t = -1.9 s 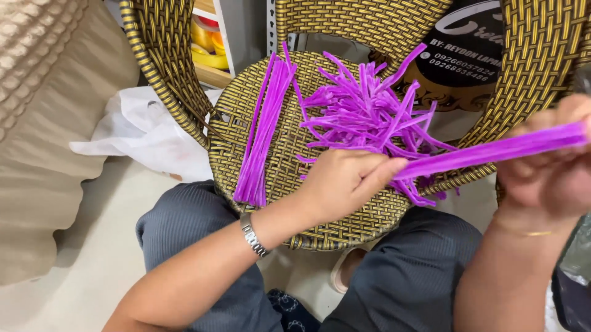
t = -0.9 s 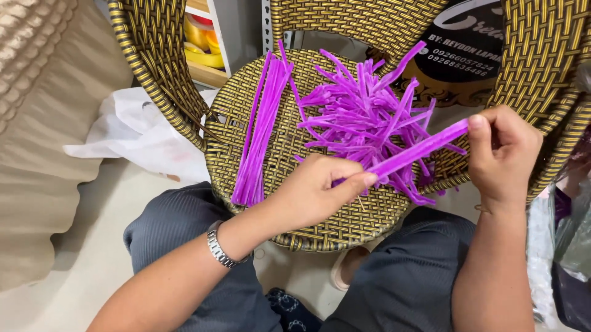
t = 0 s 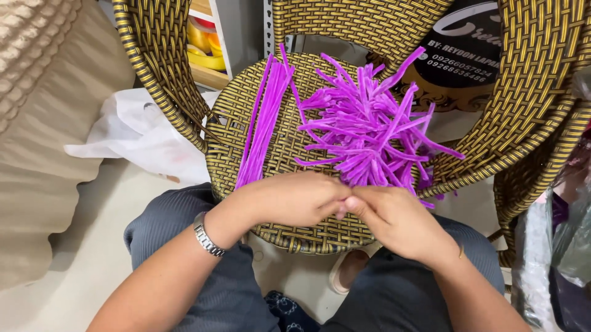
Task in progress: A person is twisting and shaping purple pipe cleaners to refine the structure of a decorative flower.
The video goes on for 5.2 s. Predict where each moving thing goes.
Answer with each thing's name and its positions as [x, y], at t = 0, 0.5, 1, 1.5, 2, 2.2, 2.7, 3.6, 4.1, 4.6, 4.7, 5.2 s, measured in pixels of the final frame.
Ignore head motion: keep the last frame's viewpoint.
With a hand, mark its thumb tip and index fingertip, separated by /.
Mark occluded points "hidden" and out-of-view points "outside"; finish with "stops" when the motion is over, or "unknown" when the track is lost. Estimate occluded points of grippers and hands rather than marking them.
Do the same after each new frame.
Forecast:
folded purple pipe cleaner bunch: [349, 192] [335, 195] [341, 194] [360, 180] [359, 183] [376, 160] [383, 196] [371, 163] [360, 205] [370, 171] [371, 173] [380, 250]
left hand: [345, 203]/[341, 220] [336, 206]/[333, 217] [338, 191]/[299, 198] [389, 206]/[343, 195] [361, 161]/[339, 183] [368, 193]/[333, 195] [368, 190]/[372, 178] [352, 173]/[357, 131] [359, 194]/[369, 197] [358, 180]/[359, 163] [354, 170]/[354, 166] [386, 234]/[380, 263]
right hand: [347, 198]/[346, 209] [343, 200]/[339, 212] [351, 190]/[350, 210] [375, 180]/[376, 206] [358, 184]/[351, 196] [385, 167]/[372, 173] [384, 189]/[374, 201] [378, 162]/[372, 157] [375, 201]/[369, 186] [376, 169]/[371, 165] [380, 168]/[371, 164] [390, 220]/[386, 204]

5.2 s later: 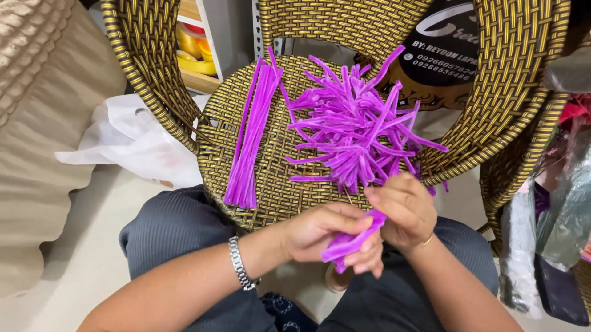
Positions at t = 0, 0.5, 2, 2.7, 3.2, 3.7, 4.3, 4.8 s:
folded purple pipe cleaner bunch: [360, 235] [366, 182] [348, 154] [325, 166] stops
bundle of straight purple pipe cleaners: [254, 134] [254, 134] [254, 132] [288, 114] [341, 127] [338, 131] [255, 123] [242, 132]
small purple pipe cleaner bunch: hidden hidden hidden hidden hidden [368, 118] [387, 127] [378, 133]
left hand: [370, 224]/[365, 252] [356, 193]/[352, 182] [280, 135]/[236, 108] [307, 116]/[300, 109] [337, 148]/[338, 135] [339, 147]/[343, 135] [259, 121]/[247, 106] [239, 113]/[231, 100]
right hand: [375, 212]/[371, 196] [366, 184]/[374, 177] [363, 134]/[360, 127] [331, 146]/[325, 130] [351, 133]/[350, 126] [351, 140]/[354, 137] [386, 120]/[374, 115] [374, 131]/[365, 126]

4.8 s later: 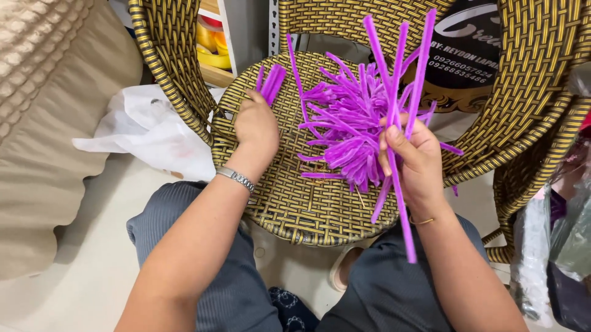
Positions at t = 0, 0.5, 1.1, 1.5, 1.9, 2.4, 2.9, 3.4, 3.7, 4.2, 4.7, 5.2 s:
small purple pipe cleaner bunch: [395, 129] [368, 138] [373, 124] [342, 137] [354, 138] [349, 162] [349, 175] [341, 150] [337, 164] [358, 76] [342, 99] [343, 101]
long purple pipe cleaner: hidden hidden [312, 92] [323, 105] [339, 116] [344, 143] [344, 156] [343, 136] [341, 152] [326, 113] [315, 113] [315, 116]
left hand: [254, 106]/[247, 93] [370, 120]/[365, 122] [320, 82]/[340, 86] [348, 96]/[355, 108] [365, 120]/[364, 127] [358, 150]/[356, 158] [354, 167]/[354, 175] [352, 141]/[344, 156] [364, 165]/[341, 178] [363, 118]/[360, 121] [362, 119]/[357, 125] [368, 123]/[360, 129]
right hand: [391, 127]/[383, 122] [364, 139]/[361, 138] [371, 131]/[361, 133] [339, 151]/[325, 151] [352, 149]/[333, 153] [402, 120]/[397, 104] [387, 134]/[392, 117] [383, 136]/[382, 131] [402, 124]/[406, 126] [399, 121]/[394, 129] [350, 149]/[343, 145] [361, 141]/[354, 147]

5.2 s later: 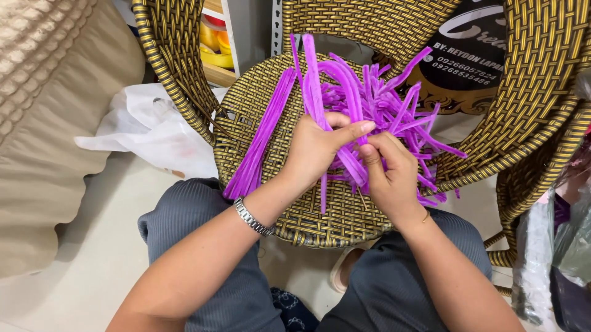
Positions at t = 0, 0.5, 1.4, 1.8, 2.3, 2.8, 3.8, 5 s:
small purple pipe cleaner bunch: [346, 103] [349, 103] [363, 100] [356, 106] [361, 97] [368, 102] [348, 110] [343, 111]
long purple pipe cleaner: [318, 118] [325, 120] [325, 112] [326, 113] [312, 109] [342, 136] [323, 124] [281, 107]
left hand: [372, 125]/[364, 132] [370, 121]/[365, 125] [370, 126]/[370, 124] [367, 126]/[366, 128] [353, 111]/[349, 112] [368, 131]/[366, 126] [364, 125]/[360, 131] [315, 78]/[316, 87]
right hand: [365, 143]/[357, 149] [359, 143]/[352, 157] [385, 144]/[390, 162] [370, 152]/[376, 170] [371, 143]/[358, 146] [362, 144]/[356, 146] [363, 149]/[357, 160] [381, 142]/[379, 147]

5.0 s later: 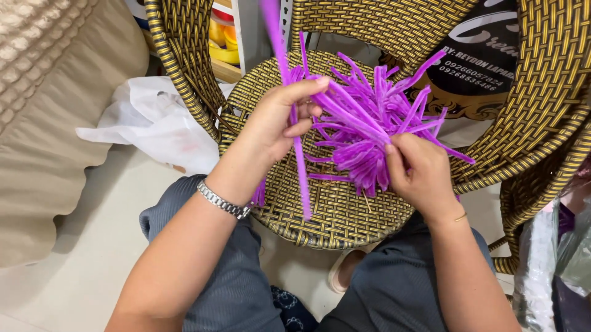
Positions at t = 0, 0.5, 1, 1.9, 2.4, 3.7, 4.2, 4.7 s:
small purple pipe cleaner bunch: [353, 113] [348, 112] [355, 112] [387, 150] [409, 164] [406, 174] [406, 173] [400, 180]
long purple pipe cleaner: [292, 106] [297, 107] [307, 102] [362, 126] [382, 155] [378, 165] [372, 166] [370, 170]
left hand: [328, 78]/[328, 87] [317, 65]/[327, 71] [349, 88]/[362, 61] [384, 134]/[408, 128] [402, 157]/[423, 142] [401, 166]/[418, 166] [404, 173]/[412, 180] [393, 181]/[393, 190]
right hand: [389, 146]/[387, 150] [379, 158]/[383, 175] [372, 167]/[382, 184] [410, 152]/[412, 170] [411, 169]/[398, 172] [407, 171]/[403, 181] [407, 169]/[401, 182] [400, 173]/[398, 182]

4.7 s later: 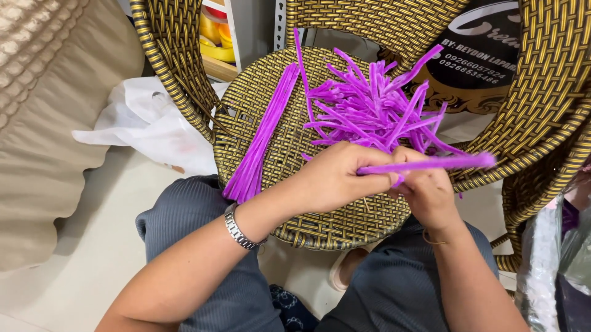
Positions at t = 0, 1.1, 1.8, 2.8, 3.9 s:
small purple pipe cleaner bunch: [397, 180] hidden [401, 191] [403, 166] [402, 144]
long purple pipe cleaner: [365, 171] [372, 170] [377, 175] [391, 183] [373, 152]
left hand: [389, 182]/[389, 192] [386, 174]/[392, 183] [399, 182]/[398, 200] [381, 169]/[403, 151] [398, 146]/[405, 144]
right hand: [398, 172]/[396, 182] [410, 167]/[388, 180] [422, 173]/[403, 189] [428, 164]/[397, 175] [404, 148]/[396, 129]

